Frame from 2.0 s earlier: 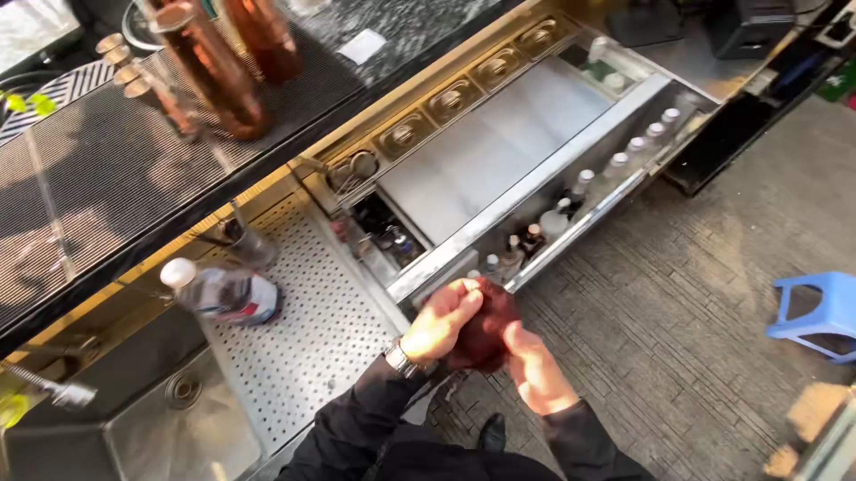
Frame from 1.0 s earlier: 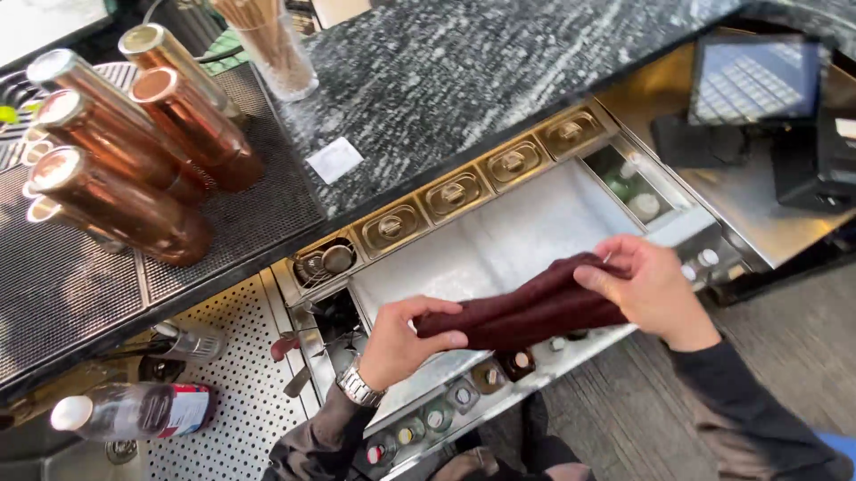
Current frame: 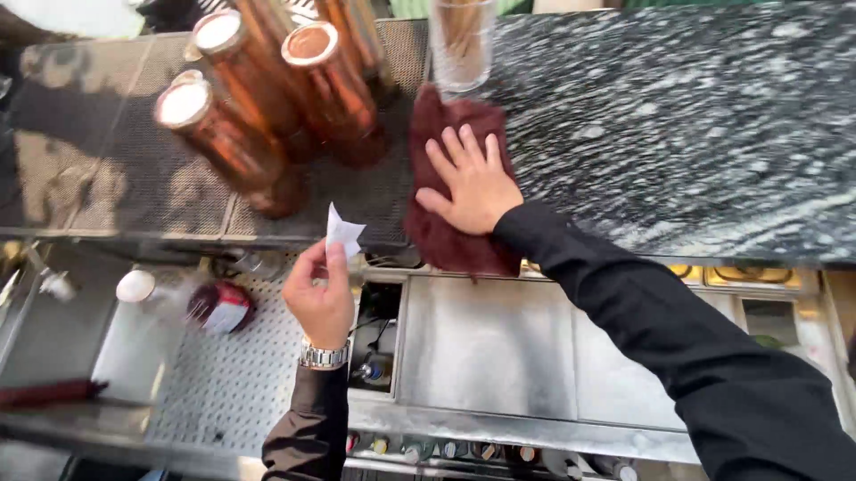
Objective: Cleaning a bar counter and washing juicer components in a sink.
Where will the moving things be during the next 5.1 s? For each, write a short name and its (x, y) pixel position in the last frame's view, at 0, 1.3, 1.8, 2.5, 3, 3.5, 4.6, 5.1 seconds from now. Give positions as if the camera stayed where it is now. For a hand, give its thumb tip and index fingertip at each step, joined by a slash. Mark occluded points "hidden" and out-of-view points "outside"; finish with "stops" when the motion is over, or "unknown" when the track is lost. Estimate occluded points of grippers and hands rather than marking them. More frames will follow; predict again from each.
dark maroon cleaning cloth: (459, 187) outside (568, 93) (552, 378) (428, 347) (440, 341) (696, 383) (586, 418)
small white paper slip: (342, 232) (328, 199) (363, 190) (371, 177) hidden hidden (392, 329) (390, 376)
left hand: (338, 245)/(333, 239) (332, 220)/(326, 217) (361, 196)/(356, 202) (368, 187)/(361, 188) unknown
right hand: (427, 197)/(440, 141) outside (507, 104)/(498, 65) (540, 424)/(533, 388) (406, 345)/(408, 313) (409, 346)/(415, 307) (684, 390)/(706, 357) (562, 451)/(575, 414)

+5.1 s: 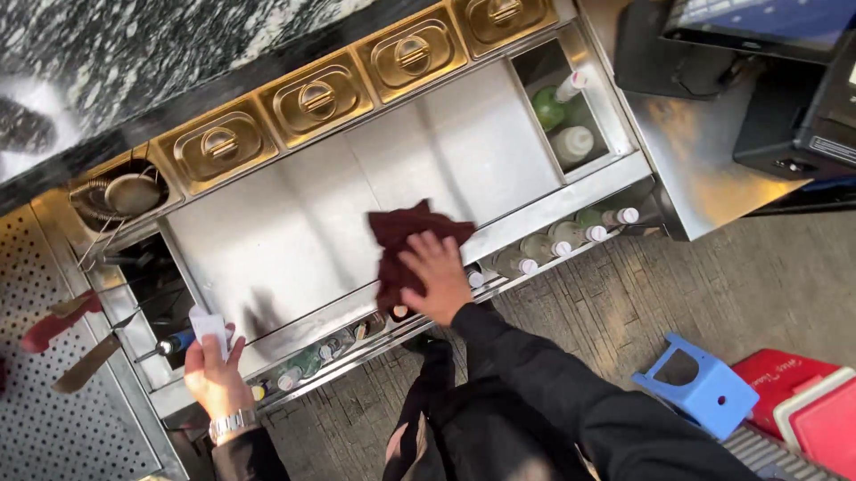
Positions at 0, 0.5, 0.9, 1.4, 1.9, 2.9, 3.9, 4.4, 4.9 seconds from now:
dark maroon cleaning cloth: (415, 251) (728, 168) (580, 213) (368, 202) (241, 134) (142, 367) (151, 311) (182, 337) (78, 401)
small white paper slip: (209, 329) (280, 389) (342, 406) outside outside outside outside outside outside
left hand: (206, 337)/(212, 328) (275, 392)/(280, 379) (340, 423)/(344, 415) outside outside outside outside outside outside
right hand: (406, 292)/(404, 253) (691, 176)/(723, 144) (567, 237)/(568, 208) (349, 209)/(354, 172) (219, 177)/(213, 138) (142, 368)/(113, 333) (150, 325)/(126, 291) (185, 370)/(176, 332) (69, 442)/(70, 386)

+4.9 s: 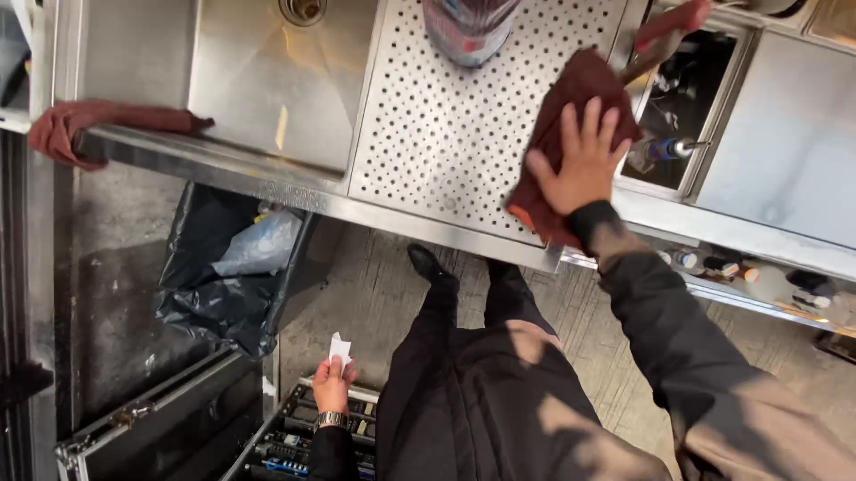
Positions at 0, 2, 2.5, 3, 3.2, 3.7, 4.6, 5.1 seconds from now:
right hand: (526, 174)/(564, 126) (188, 317)/(159, 303) (415, 391)/(404, 380) outside outside outside outside outside

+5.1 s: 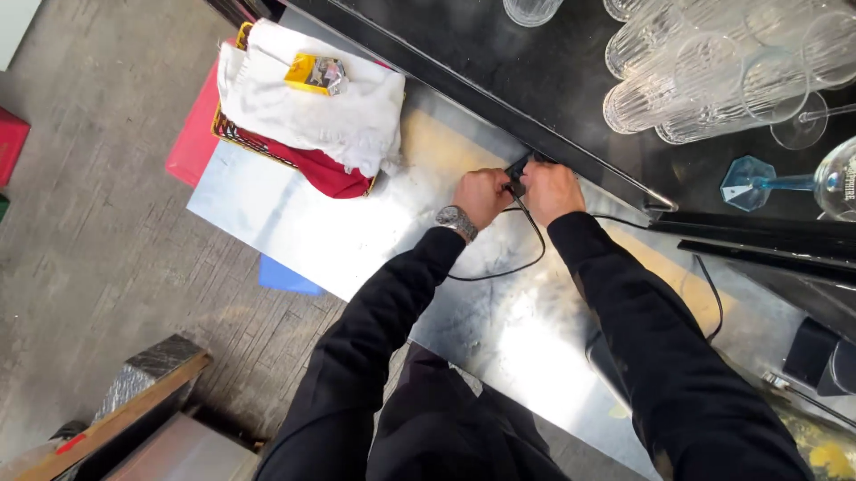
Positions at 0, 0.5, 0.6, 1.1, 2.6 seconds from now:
black power plug with cord: (514, 187) (511, 202) (516, 198) (455, 212) (455, 212)
left hand: (512, 200)/(502, 195) (508, 210)/(506, 203) (509, 205)/(508, 195) (466, 270)/(462, 247) outside
right hand: (524, 192)/(527, 191) (523, 193)/(528, 195) (521, 195)/(523, 195) outside/(567, 459) outside

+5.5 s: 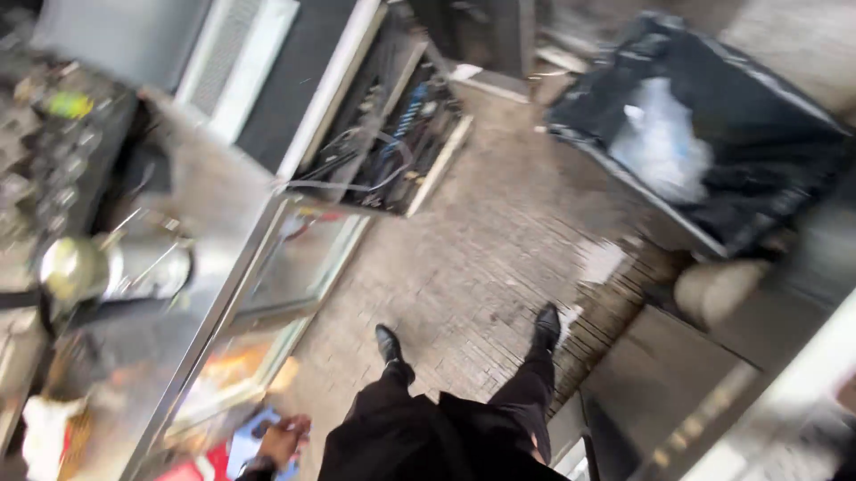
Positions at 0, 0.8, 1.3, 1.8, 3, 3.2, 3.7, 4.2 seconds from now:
round juicer strainer basket with clear bowl: (75, 269) (75, 269) (84, 275) (76, 271) (279, 254) (596, 334) outside hidden
left hand: (310, 419)/(313, 418) (56, 325)/(56, 323) (87, 297)/(102, 297) (82, 295)/(95, 295) (133, 238)/(163, 218) (314, 236)/(340, 227) (410, 263)/(420, 256) unknown

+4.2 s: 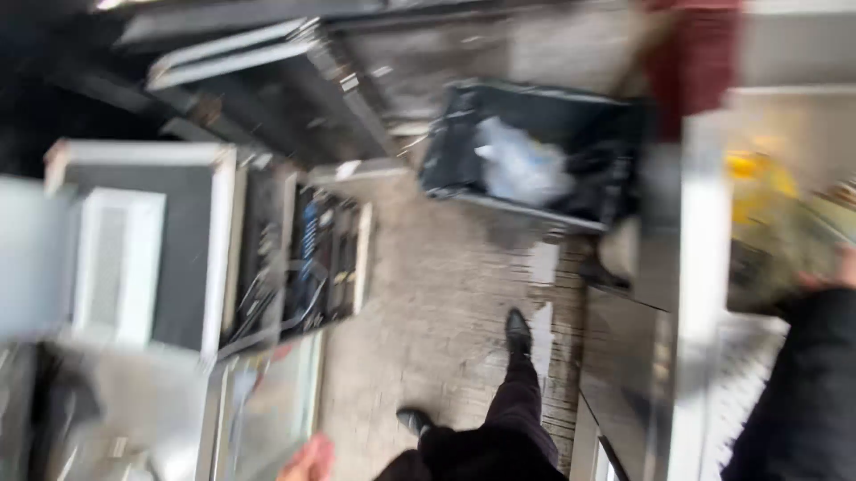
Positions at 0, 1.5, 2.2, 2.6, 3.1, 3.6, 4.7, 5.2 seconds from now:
black juicer pulp container: hidden outside (516, 223) (553, 141) (554, 109) (598, 112) outside outside
right hand: (712, 229)/(708, 227) outside (552, 272)/(554, 252) (560, 168)/(616, 144) (554, 156)/(607, 130) (619, 159)/(625, 169) (834, 151)/outside outside

